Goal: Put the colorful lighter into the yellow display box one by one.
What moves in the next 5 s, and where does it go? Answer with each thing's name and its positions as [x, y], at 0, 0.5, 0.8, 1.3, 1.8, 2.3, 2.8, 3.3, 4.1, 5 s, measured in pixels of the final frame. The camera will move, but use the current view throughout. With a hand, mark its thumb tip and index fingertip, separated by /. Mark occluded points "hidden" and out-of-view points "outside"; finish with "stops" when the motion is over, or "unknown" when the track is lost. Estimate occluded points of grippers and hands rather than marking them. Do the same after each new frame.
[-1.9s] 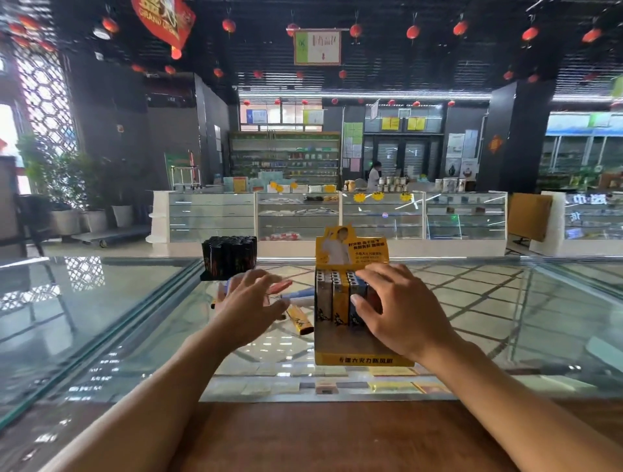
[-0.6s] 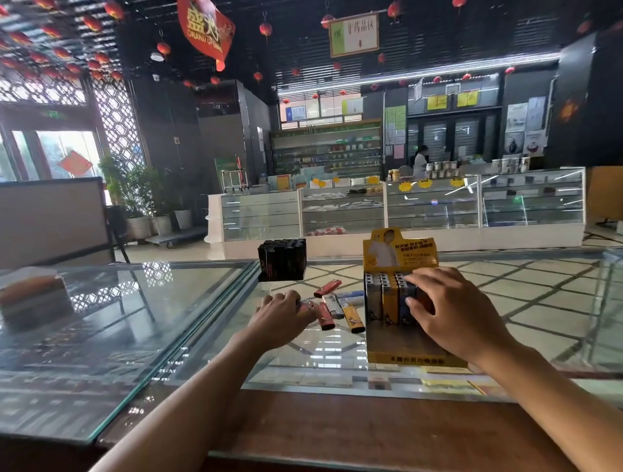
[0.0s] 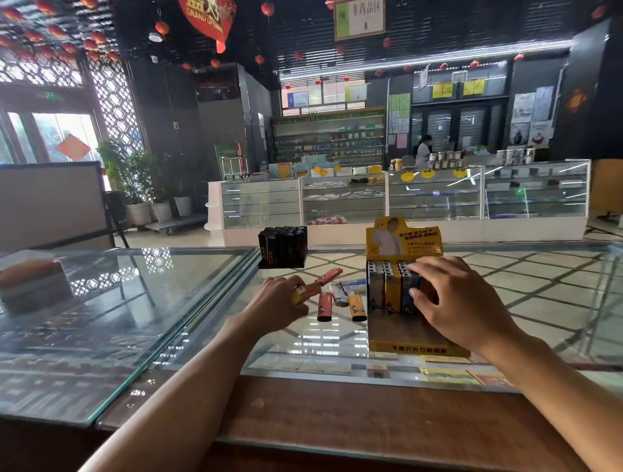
orange-red lighter: [310, 291] [316, 292] [318, 293] [316, 292] [319, 285] [392, 260] [425, 269] [428, 300] stops
blue lighter: hidden [296, 279] [301, 285] hidden hidden hidden [365, 257] [375, 261] [391, 267] [407, 276]
yellow lighter: [297, 295] [301, 297] [301, 295] [300, 291] [298, 287] [359, 266] [349, 265] [350, 268] [356, 268] [346, 269]
left hand: [305, 305]/[304, 288] [311, 306]/[310, 287] [312, 303]/[309, 288] [305, 304]/[309, 290] [309, 297]/[307, 291] [388, 277]/[384, 263] [366, 275]/[368, 240] [373, 272]/[375, 262] [381, 273]/[388, 272] [361, 283]/[375, 268]
right hand: [413, 289]/[412, 263] [414, 291]/[412, 265] [414, 292]/[413, 265] [414, 292]/[412, 265] [414, 292]/[411, 265] [410, 259]/[409, 242] [441, 253]/[430, 244] [426, 276]/[419, 268] [417, 279]/[412, 250] [420, 265]/[418, 259]

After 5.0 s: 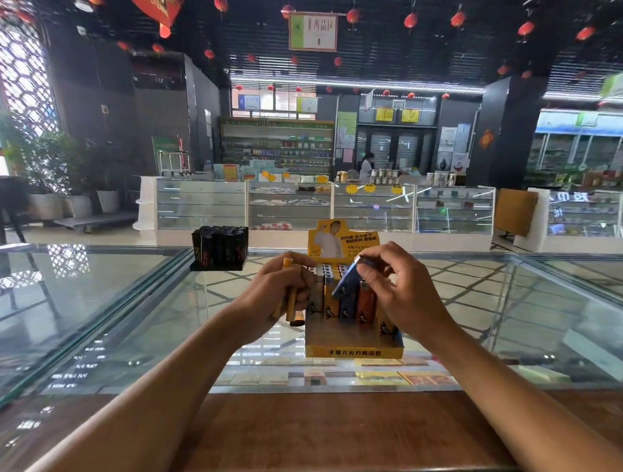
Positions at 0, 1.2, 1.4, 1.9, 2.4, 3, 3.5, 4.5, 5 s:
blue lighter: [347, 277] [350, 300] [349, 303] [349, 303] hidden hidden hidden hidden hidden
yellow lighter: [291, 304] [320, 279] [326, 283] [346, 256] [331, 296] [332, 302] [332, 304] hidden hidden
yellow lighter: [286, 271] [290, 277] [291, 279] [277, 267] [291, 276] [302, 277] [322, 270] [334, 302] [333, 305]
left hand: [301, 285]/[316, 270] [321, 281]/[332, 283] [324, 283]/[335, 285] [309, 260]/[303, 278] [295, 271]/[304, 262] [308, 279]/[314, 265] [315, 286]/[321, 276] [328, 356]/[317, 258] [331, 354]/[317, 258]
right hand: [360, 267]/[358, 261] [347, 286]/[347, 277] [348, 276]/[345, 257] [364, 250]/[360, 238] [331, 278]/[329, 263] [332, 289]/[331, 277] [331, 271]/[332, 238] [336, 295]/[337, 272] [337, 296]/[335, 273]

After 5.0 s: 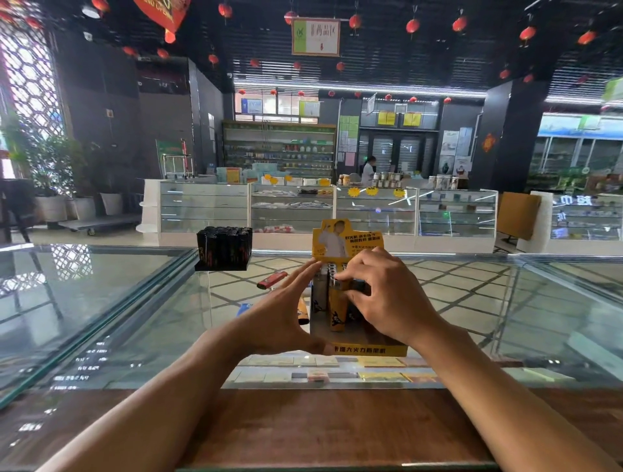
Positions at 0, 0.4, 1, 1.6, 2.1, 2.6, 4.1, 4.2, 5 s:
yellow lighter: [338, 303] [353, 293] [357, 291] [357, 291] [357, 291] [357, 291] hidden hidden hidden
yellow lighter: [303, 312] [303, 312] [303, 312] [283, 329] [283, 330] hidden [320, 292] [323, 294] [362, 268]
grey lighter: hidden hidden hidden hidden [275, 323] [277, 321] [315, 268] [317, 269] [324, 285]
blue lighter: [243, 309] [243, 309] hidden hidden hidden hidden [284, 321] [288, 321] [282, 318]
left hand: [335, 351]/[322, 256] [352, 343]/[337, 252] [319, 299]/[299, 269] [303, 332]/[304, 303] [296, 335]/[285, 298] [278, 339]/[282, 322] [335, 276]/[338, 290] [335, 275]/[335, 292] [316, 270]/[319, 284]
right hand: [341, 294]/[339, 272] [361, 292]/[354, 266] [364, 289]/[357, 263] [364, 291]/[358, 266] [365, 291]/[358, 266] [364, 291]/[358, 266] [349, 275]/[343, 257] [351, 274]/[345, 257] [376, 259]/[371, 247]

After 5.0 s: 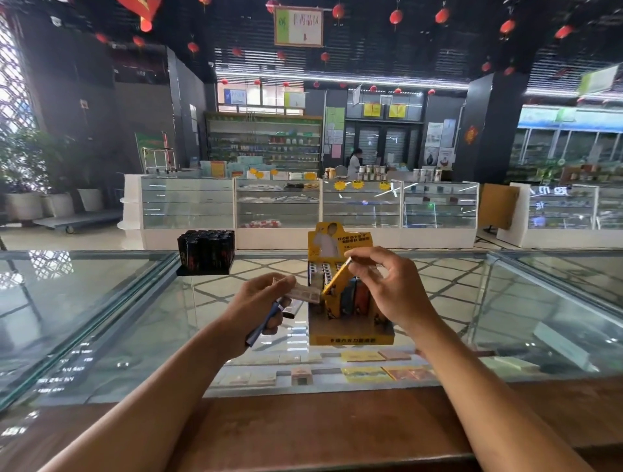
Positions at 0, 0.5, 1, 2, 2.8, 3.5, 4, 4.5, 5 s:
yellow lighter: [337, 276] [333, 300] stops
grey lighter: [302, 292] [294, 284] [297, 283] [299, 279] [316, 263] [319, 274] [316, 290] [315, 290] hidden
blue lighter: [261, 326] [257, 324] [258, 321] [257, 321] [263, 323] [281, 302] [280, 300] [290, 295] [306, 292]
left hand: [293, 279]/[297, 292] [288, 274]/[286, 282] [284, 269]/[285, 285] [285, 274]/[286, 283] [289, 264]/[297, 283] [288, 292]/[287, 273] [291, 287]/[292, 277] [287, 293]/[298, 281] [299, 288]/[313, 284]
right hand: [350, 267]/[346, 256] [331, 287]/[329, 274] [328, 289]/[328, 276] [331, 286]/[338, 284] [321, 275]/[325, 260] [314, 274]/[318, 256] [314, 289]/[316, 270] [319, 273]/[317, 265] [318, 281]/[314, 265]

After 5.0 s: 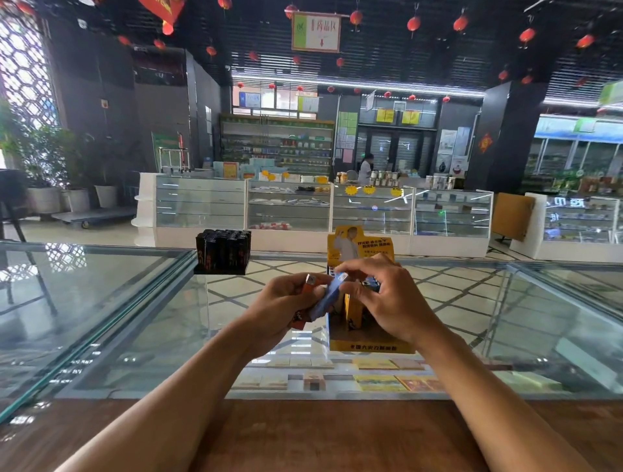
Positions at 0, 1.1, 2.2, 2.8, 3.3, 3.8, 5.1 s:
blue lighter: [328, 296] [370, 301] stops
orange-red lighter: [305, 300] [321, 296] [348, 293] [398, 281] [390, 297] [386, 307] [386, 308]
left hand: [322, 291]/[334, 288] [328, 294]/[331, 286] [339, 301]/[345, 288] [362, 341]/[354, 269] [360, 346]/[353, 268] [360, 346]/[352, 268] [313, 322]/[316, 300]
right hand: [341, 284]/[337, 268] [370, 289]/[370, 275] [363, 281]/[359, 264] [412, 268]/[410, 257] [391, 281]/[391, 265] [385, 294]/[383, 278] [367, 305]/[370, 268]

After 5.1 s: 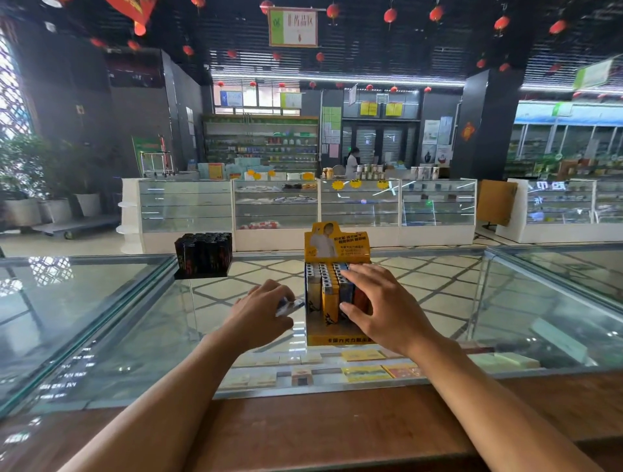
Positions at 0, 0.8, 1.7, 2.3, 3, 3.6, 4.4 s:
grey lighter: [291, 307] [290, 300] [331, 279] [332, 265] [318, 281] [315, 285] [313, 298]
blue lighter: [282, 303] [277, 301] [299, 284] [281, 270] [284, 270] [293, 268] [348, 254]
orange-red lighter: hidden hidden hidden [252, 329] [253, 328] [253, 330] [258, 311]
left hand: [292, 320]/[296, 298] [279, 313]/[291, 293] [303, 282]/[316, 276] [285, 272]/[292, 263] [274, 268]/[281, 275] [287, 275]/[291, 276] [274, 271]/[282, 274]
right hand: [342, 299]/[345, 264] [342, 302]/[344, 265] [350, 268]/[345, 255] [346, 249]/[340, 242] [311, 275]/[315, 271] [319, 269]/[319, 262] [370, 246]/[362, 231]

